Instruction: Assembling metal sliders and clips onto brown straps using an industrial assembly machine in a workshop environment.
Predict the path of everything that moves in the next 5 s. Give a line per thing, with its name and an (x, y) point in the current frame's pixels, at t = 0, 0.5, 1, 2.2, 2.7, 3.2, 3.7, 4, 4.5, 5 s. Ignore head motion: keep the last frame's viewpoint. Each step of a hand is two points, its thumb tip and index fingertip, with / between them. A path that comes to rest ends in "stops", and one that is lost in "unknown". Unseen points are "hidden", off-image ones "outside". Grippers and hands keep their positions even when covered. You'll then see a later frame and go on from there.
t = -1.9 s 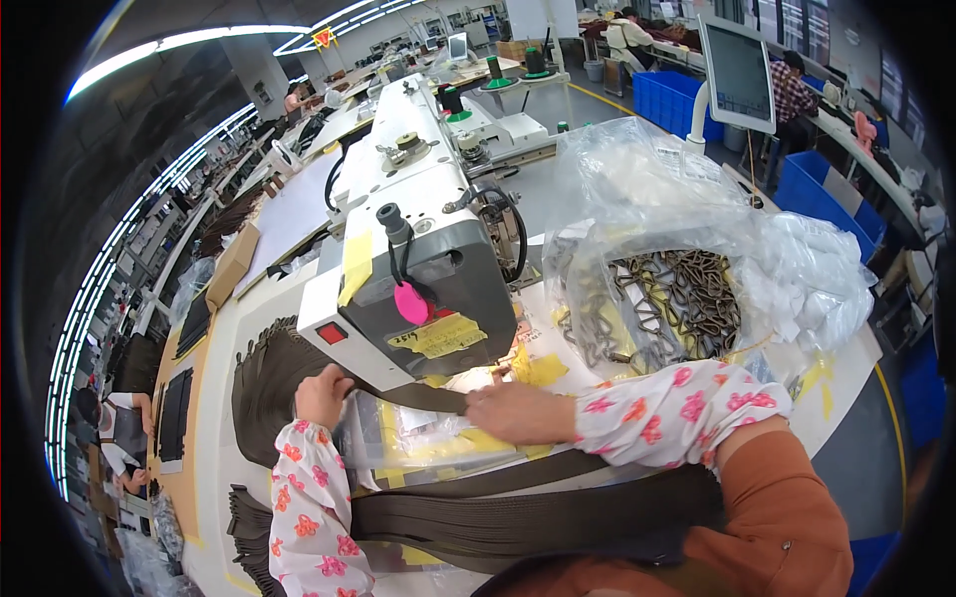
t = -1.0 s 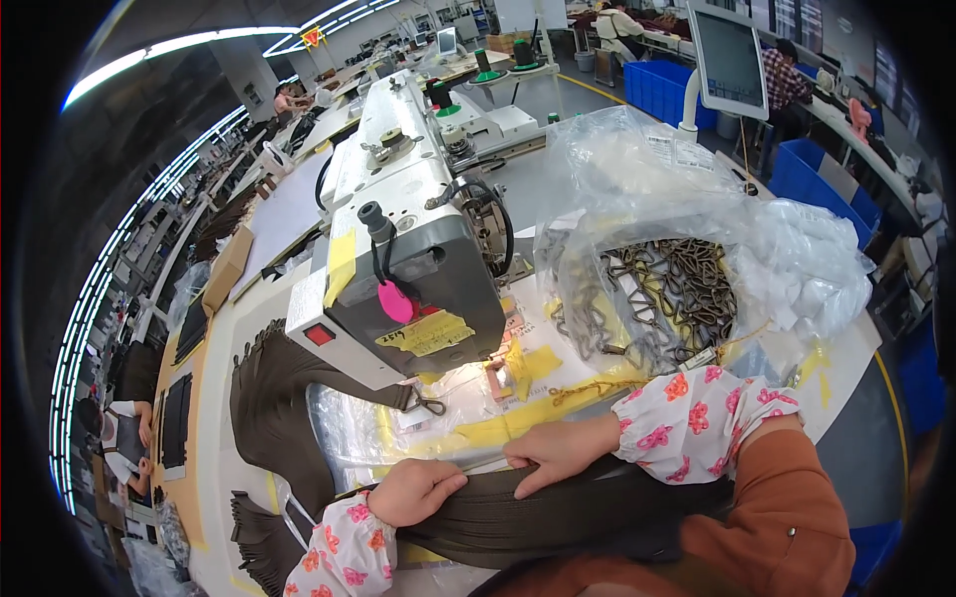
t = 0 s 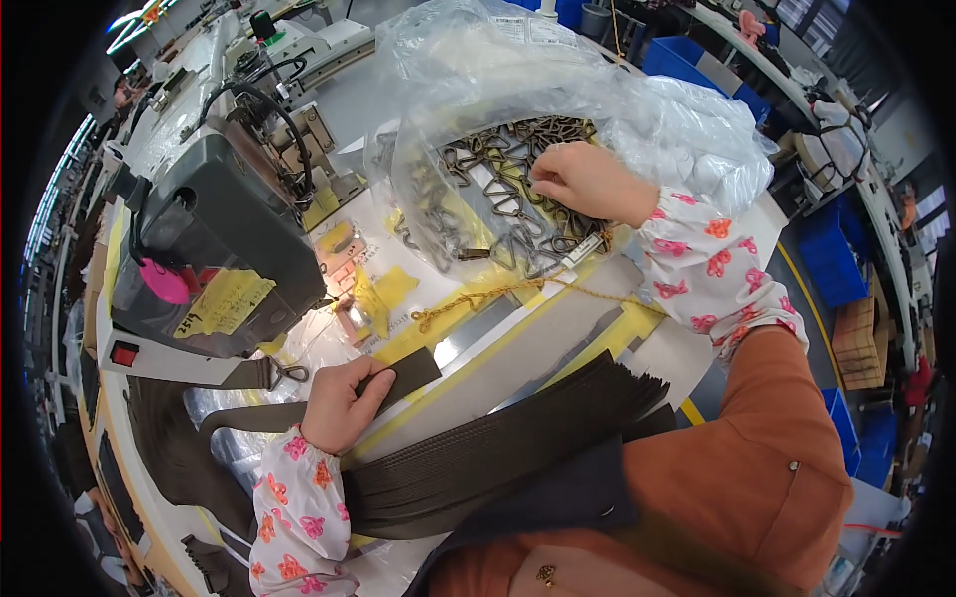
brown webbing strap: (236, 418) (226, 433) (219, 435) (229, 424) (242, 425) (246, 422) (244, 425) (259, 406) (254, 387) (264, 376)
metal snap clip: hidden hidden (430, 268) (396, 360) (406, 362) (391, 362) (384, 369) (425, 330) (414, 336) (392, 277)
left hand: (389, 379)/(386, 377) (406, 386)/(398, 379) (350, 351)/(350, 351) (350, 352)/(346, 335) (362, 369)/(354, 324) (359, 345)/(362, 358) (349, 349)/(355, 369) (409, 403)/(404, 376) (345, 355)/(343, 329) (358, 347)/(354, 316)
right hand: (539, 185)/(540, 181) (522, 179)/(524, 172) (442, 256)/(446, 258) (362, 339)/(382, 363) (367, 325)/(388, 356) (365, 330)/(388, 347) (363, 340)/(383, 341) (358, 290)/(359, 320) (358, 293)/(367, 320) (380, 313)/(364, 280)

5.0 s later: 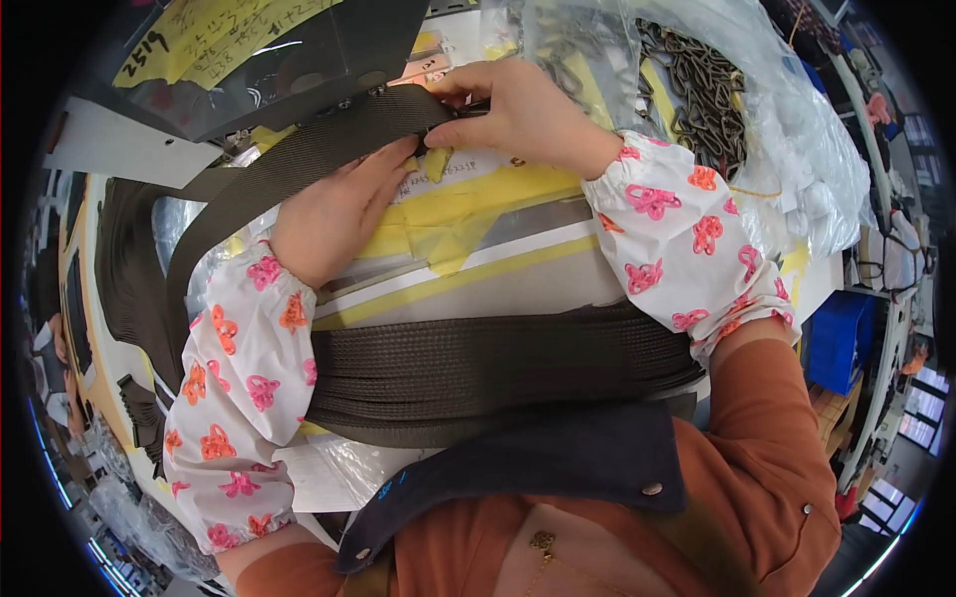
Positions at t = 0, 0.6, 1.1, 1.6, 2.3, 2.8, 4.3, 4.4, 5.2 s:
brown webbing strap: (254, 185) (244, 193) (223, 191) (219, 192) (223, 187) (219, 189) (199, 185) (200, 184) (213, 186)
metal snap clip: (469, 109) (430, 138) (410, 125) hidden hidden hidden hidden hidden hidden
left hand: (390, 178)/(398, 140) (391, 186)/(406, 142) (379, 211)/(393, 169) (365, 188)/(390, 159) (359, 171)/(380, 148) (359, 185)/(391, 152) (341, 143)/(366, 124) (337, 142)/(362, 123) (366, 179)/(377, 165)
right hand: (437, 145)/(430, 101) (432, 158)/(429, 128) (442, 172)/(418, 147) (450, 163)/(423, 142) (452, 162)/(419, 148) (453, 165)/(426, 141) (462, 115)/(431, 110) (464, 114)/(429, 109) (446, 153)/(444, 155)

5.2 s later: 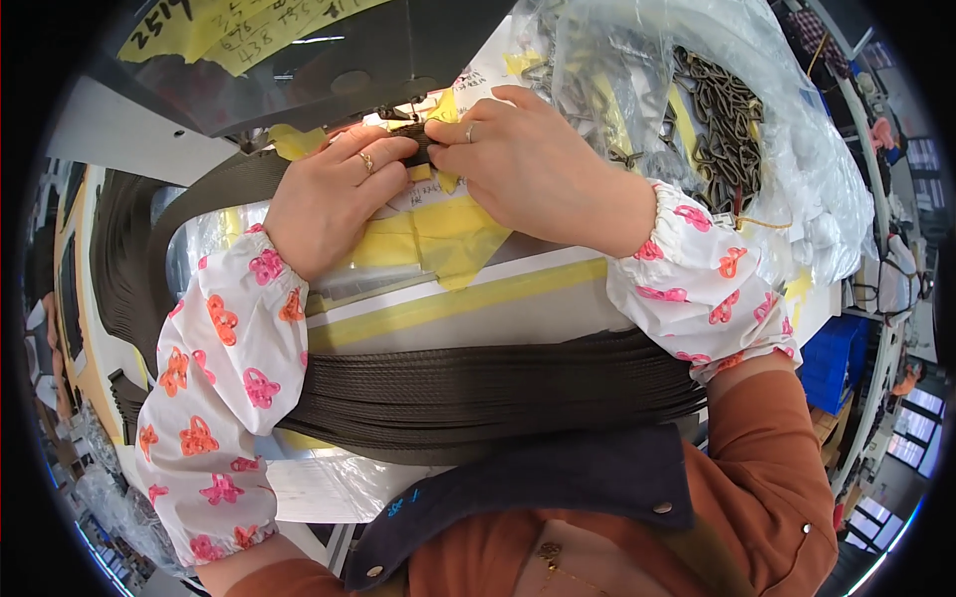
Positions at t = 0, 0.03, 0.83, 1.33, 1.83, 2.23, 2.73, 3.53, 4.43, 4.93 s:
brown webbing strap: (224, 184) (223, 185) (204, 181) (169, 210) (268, 180) (206, 206) (170, 182) stops
metal snap clip: hidden hidden hidden hidden (458, 125) (277, 230) (285, 123) hidden hidden hidden
brown webbing strap: hidden hidden hidden hidden hidden hidden (347, 354) (247, 258) (181, 259) (178, 252)
metal snap clip: hidden hidden hidden hidden hidden hidden hidden hidden (709, 82) (442, 166)
left hand: (386, 186)/(399, 173) (385, 187)/(398, 173) (367, 146)/(376, 134) (297, 147)/(294, 135) (243, 189)/(235, 185) (165, 207)/(154, 220) (237, 264)/(232, 230) (463, 314)/(449, 278) (453, 238)/(448, 229) (433, 207)/(425, 197)
right hand: (471, 166)/(469, 168) (475, 168)/(464, 165) (467, 133)/(456, 135) (463, 142)/(448, 131) (470, 160)/(468, 142) (315, 247)/(305, 238) (486, 375)/(489, 331) (552, 295)/(557, 285) (706, 98)/(718, 96) (458, 181)/(468, 170)

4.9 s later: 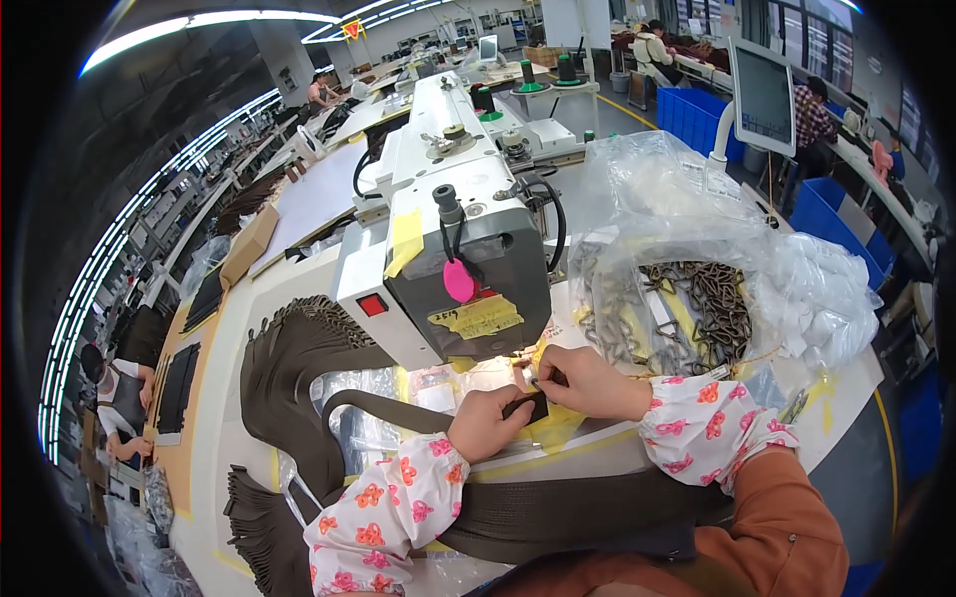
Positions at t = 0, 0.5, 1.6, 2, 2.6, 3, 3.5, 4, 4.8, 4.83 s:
brown webbing strap: (366, 401) (371, 401) (402, 405) (407, 408) (408, 407) (426, 398) (427, 386) (427, 393) (422, 385) (423, 384)
metal snap clip: (533, 379) (563, 385) (543, 404) (545, 400) (538, 409) (589, 397) (560, 375) (559, 357) hidden hidden
left hand: (529, 404)/(525, 399) (526, 380)/(519, 373) (521, 393)/(523, 374) (526, 400)/(531, 374) (523, 388)/(518, 393) (533, 416)/(543, 397) (504, 401)/(515, 381) (514, 399)/(525, 373) (510, 416)/(520, 393) (517, 417)/(530, 393)
right hand: (543, 387)/(548, 381) (540, 394)/(549, 388) (538, 382)/(536, 405) (539, 373)/(541, 398) (538, 384)/(548, 393) (545, 352)/(537, 375) (533, 379)/(540, 349) (541, 378)/(533, 349) (548, 387)/(534, 374) (549, 387)/(535, 373)

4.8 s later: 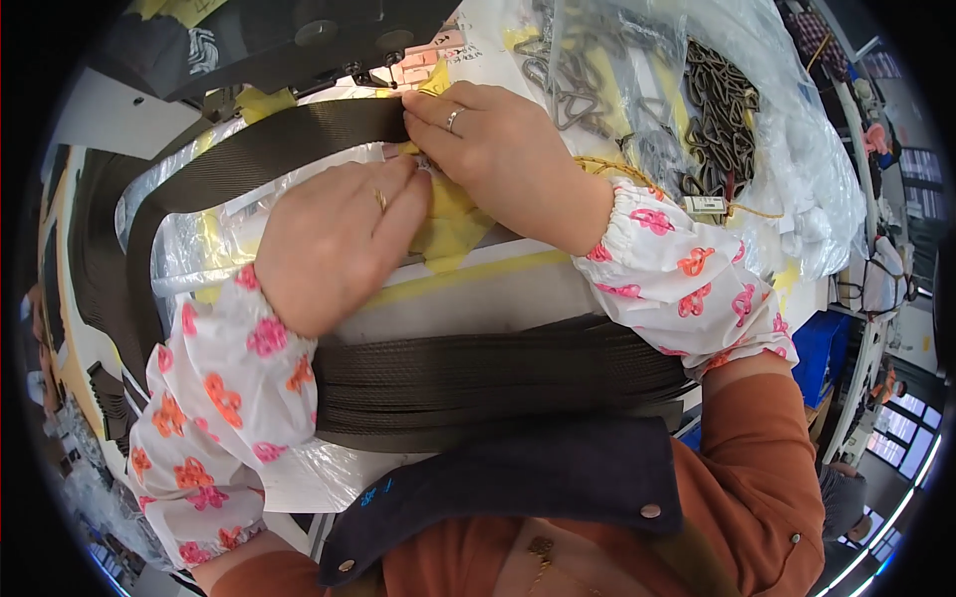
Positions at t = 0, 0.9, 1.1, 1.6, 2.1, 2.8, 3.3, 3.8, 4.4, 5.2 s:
brown webbing strap: (217, 172) (178, 187) (179, 182) (196, 176) (178, 182) (174, 184) (167, 184) (171, 180) (170, 159) (150, 187)
left hand: (381, 206)/(407, 162) (353, 157)/(388, 126) (350, 155)/(381, 126) (363, 152)/(393, 122) (365, 161)/(396, 131) (365, 150)/(379, 123) (354, 145)/(371, 119) (359, 140)/(372, 116) (350, 112)/(363, 92) (360, 163)/(368, 154)
right hand: (443, 151)/(420, 126) (445, 143)/(426, 121) (444, 147)/(428, 126) (452, 144)/(431, 130) (457, 145)/(429, 130) (453, 149)/(435, 140) (451, 138)/(430, 131) (458, 131)/(433, 119) (462, 105)/(424, 90) (450, 151)/(426, 138)

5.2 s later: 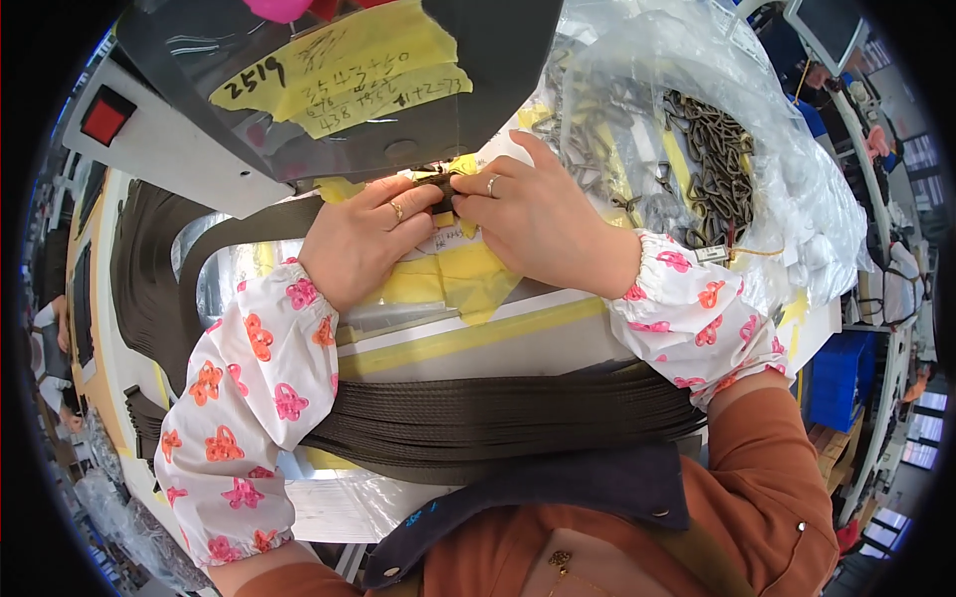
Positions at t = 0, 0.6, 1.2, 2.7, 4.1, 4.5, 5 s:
brown webbing strap: (246, 228) (231, 222) (204, 225) (212, 206) stops
brown webbing strap: hidden hidden hidden (232, 384) (250, 274) (248, 261) (245, 267)
left hand: (415, 228)/(422, 220) (402, 219)/(415, 207) (377, 202)/(385, 191) (368, 380)/(366, 361) (496, 321)/(470, 311) (503, 303)/(474, 294) (498, 301)/(471, 292)
right hand: (490, 219)/(470, 208) (478, 217)/(466, 208) (474, 194)/(459, 184) (462, 396)/(473, 358) (664, 108)/(670, 100) (657, 108)/(658, 98) (656, 111)/(656, 105)

